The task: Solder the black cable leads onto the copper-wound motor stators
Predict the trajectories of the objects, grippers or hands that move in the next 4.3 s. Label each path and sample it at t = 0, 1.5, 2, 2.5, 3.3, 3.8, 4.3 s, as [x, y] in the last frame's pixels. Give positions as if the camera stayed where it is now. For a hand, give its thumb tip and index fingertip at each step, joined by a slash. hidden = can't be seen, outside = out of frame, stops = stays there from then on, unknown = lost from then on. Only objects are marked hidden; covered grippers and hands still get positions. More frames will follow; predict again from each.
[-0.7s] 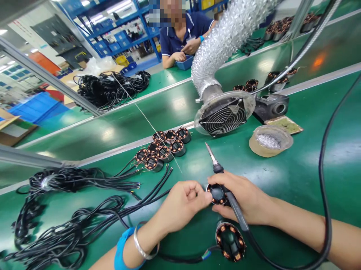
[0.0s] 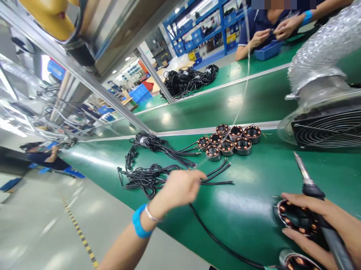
soldering iron: hidden [315, 216] [335, 218] [325, 222] [298, 214] [289, 216] [311, 210]
copper-wound motor stator: hidden [294, 216] [296, 214] hidden hidden hidden [284, 212]
black cable with leads: [210, 178] [173, 183] [191, 181] [198, 181] [194, 188] [197, 188] [199, 188]
thin solder wire: [245, 97] [234, 122] [280, 126] [261, 116] [257, 124] [255, 124] [236, 140]
left hand: [196, 182]/[205, 180] [199, 172]/[200, 175] [250, 187]/[233, 188] [267, 194]/[262, 207] [258, 178]/[249, 192] [271, 203]/[273, 213] [267, 197]/[261, 205]

